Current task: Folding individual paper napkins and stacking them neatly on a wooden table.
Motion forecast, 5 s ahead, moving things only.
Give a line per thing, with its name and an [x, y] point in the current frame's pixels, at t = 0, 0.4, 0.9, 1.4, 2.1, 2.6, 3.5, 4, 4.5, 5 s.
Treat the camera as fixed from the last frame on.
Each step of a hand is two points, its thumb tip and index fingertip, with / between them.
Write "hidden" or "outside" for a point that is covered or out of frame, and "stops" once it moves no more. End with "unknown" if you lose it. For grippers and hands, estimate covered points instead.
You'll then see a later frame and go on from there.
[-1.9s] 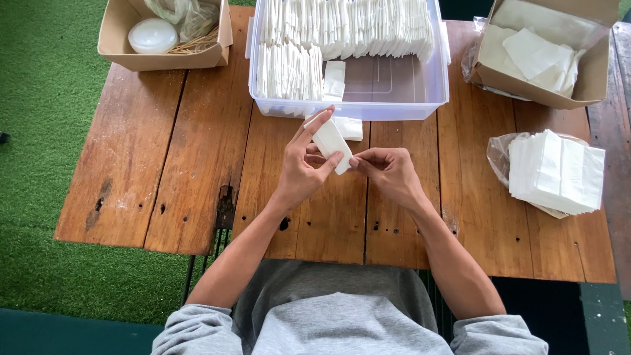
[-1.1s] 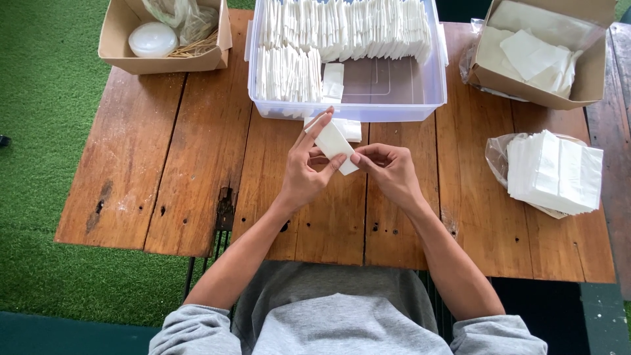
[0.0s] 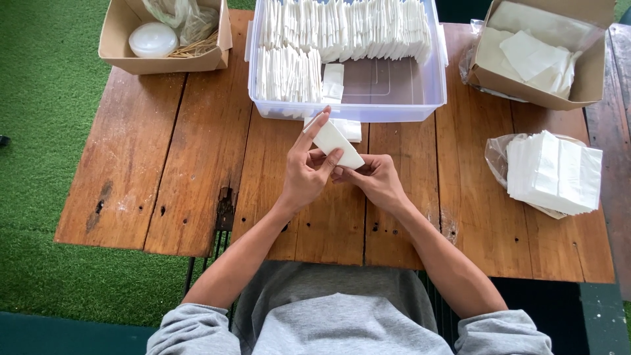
folded white paper napkin: [336, 144] [343, 156] [352, 149] [349, 158] [345, 164] [344, 165] [358, 150] stops
left hand: [342, 152]/[328, 113] [347, 157]/[348, 124] [343, 156]/[331, 119] [340, 152]/[321, 115] [331, 147]/[306, 111] [330, 143]/[306, 115] [346, 160]/[346, 145] [339, 156]/[348, 150] [332, 165]/[348, 148] [334, 161]/[345, 142]
right hand: [330, 167]/[330, 164] [336, 164]/[336, 158] [342, 156]/[345, 151] [336, 163]/[340, 158] [335, 172]/[339, 169] [335, 174]/[339, 170] [373, 139]/[378, 117] [372, 145]/[378, 134] [381, 154]/[379, 153] [378, 156]/[376, 154]

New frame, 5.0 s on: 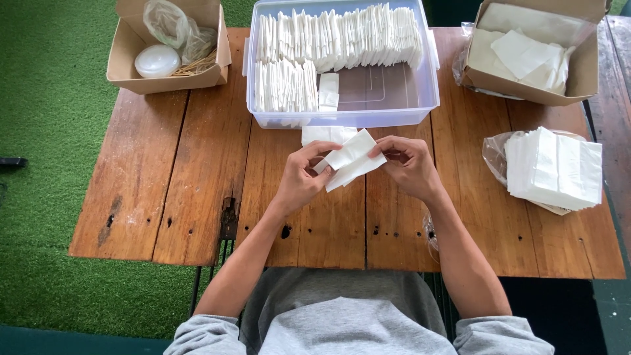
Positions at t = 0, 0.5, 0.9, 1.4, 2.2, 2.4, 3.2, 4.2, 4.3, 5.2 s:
folded white paper napkin: [353, 159] [342, 156] [340, 159] [341, 162] [340, 163] [339, 163] [336, 166] [339, 167] [340, 167] [340, 159]
left hand: [332, 167]/[341, 148] [333, 156]/[336, 146] [337, 160]/[340, 149] [339, 157]/[344, 151] [339, 165]/[337, 149] [340, 166]/[337, 149] [346, 172]/[341, 149] stops
right hand: [374, 159]/[371, 158] [366, 158]/[359, 156] [362, 160]/[357, 163] [357, 164]/[357, 138] [357, 167]/[362, 132] [361, 165]/[365, 146] [351, 175]/[350, 167] [358, 166]/[355, 143] [360, 163]/[357, 143] [355, 159]/[356, 141]

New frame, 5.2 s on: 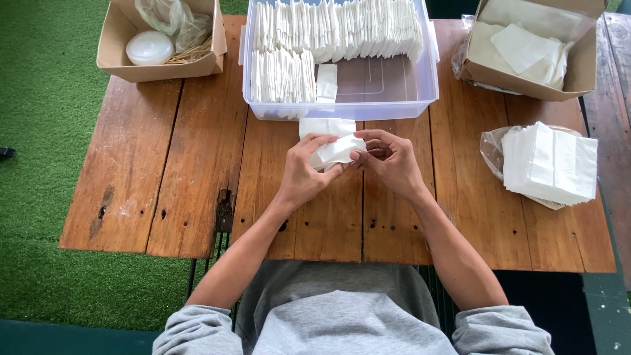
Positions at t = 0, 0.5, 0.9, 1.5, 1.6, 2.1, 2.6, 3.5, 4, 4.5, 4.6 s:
folded white paper napkin: [338, 152] [338, 152] [339, 151] [346, 147] [347, 147] [355, 149] [358, 149] [361, 153] [359, 151] [348, 150] [345, 148]
left hand: [346, 167]/[337, 138] [350, 161]/[338, 137] [349, 159]/[339, 140] [343, 161]/[342, 136] [338, 159]/[341, 135] [342, 160]/[348, 139] [344, 161]/[349, 144] [349, 168]/[358, 149] [346, 164]/[354, 147] [331, 158]/[341, 142] [323, 152]/[334, 134]
right hand: [354, 152]/[355, 134] [359, 148]/[359, 130] [354, 152]/[359, 123] [357, 141]/[359, 130] [354, 143]/[355, 134] [369, 133]/[364, 131] [370, 134]/[368, 124] [374, 136]/[370, 128] [374, 135]/[373, 123] [369, 133]/[365, 128] [364, 133]/[364, 128]

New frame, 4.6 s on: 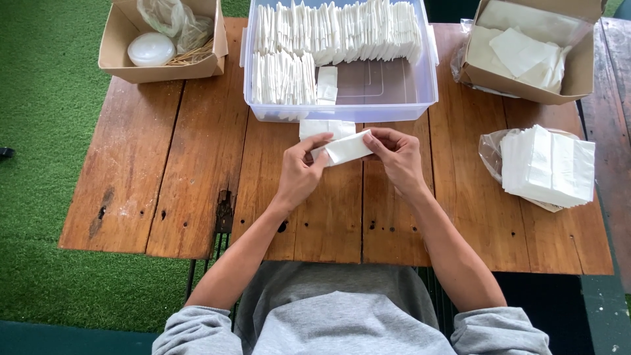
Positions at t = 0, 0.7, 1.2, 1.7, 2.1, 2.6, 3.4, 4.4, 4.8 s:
folded white paper napkin: [345, 149] [333, 144] [333, 141] [330, 141] [329, 144] [333, 148] [343, 159] [347, 177] [347, 178]
left hand: [323, 153]/[334, 135] [322, 141]/[306, 126] [326, 155]/[301, 116] [330, 149]/[301, 115] [316, 140]/[302, 117] [323, 142]/[324, 124] [340, 151]/[344, 144] [348, 166]/[352, 166] [350, 166]/[353, 167]
right hand: [364, 135]/[364, 129] [356, 143]/[352, 144] [356, 142]/[352, 139] [338, 161]/[340, 153] [335, 163]/[334, 157] [331, 165]/[332, 161] [337, 159]/[335, 161] [343, 154]/[347, 159] [347, 147]/[346, 148]

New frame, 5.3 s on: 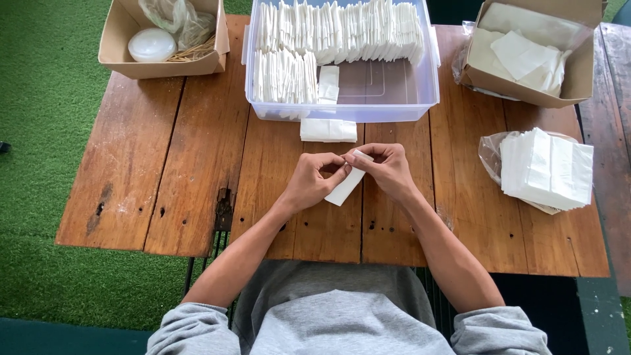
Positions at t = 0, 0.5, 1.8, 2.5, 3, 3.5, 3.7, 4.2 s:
folded white paper napkin: [348, 179] [348, 180] [342, 159] [341, 146] [343, 149] [338, 142] stops
left hand: [352, 168]/[355, 167] [352, 168]/[355, 168] [337, 148]/[339, 146] [331, 145]/[325, 134] [336, 152]/[342, 142] [338, 152]/[337, 138] [332, 147]/[332, 132] [338, 152]/[333, 127]
right hand: [344, 156]/[346, 154] [344, 160]/[347, 159] [347, 155]/[347, 156] [341, 162]/[343, 155] [345, 159]/[347, 168] [339, 163]/[339, 165] [342, 156]/[339, 163] [350, 151]/[347, 150]

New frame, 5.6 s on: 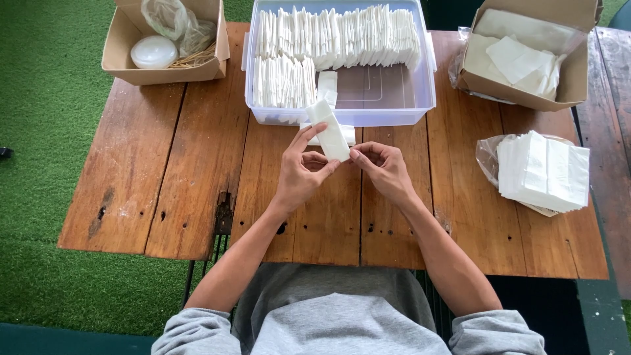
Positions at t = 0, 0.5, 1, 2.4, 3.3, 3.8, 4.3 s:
folded white paper napkin: [329, 132] [337, 137] [344, 142] [360, 164] [342, 154] [339, 160] [339, 165]
left hand: [338, 162]/[326, 124] [346, 169]/[336, 130] [349, 173]/[343, 134] [353, 194]/[362, 158] [330, 162]/[338, 133] [328, 159]/[341, 139] [328, 160]/[338, 155]
right hand: [350, 149]/[348, 151] [353, 146]/[351, 147] [356, 145]/[356, 147] [370, 134]/[370, 135] [350, 154]/[349, 134] [352, 158]/[351, 149] [350, 163]/[349, 159]

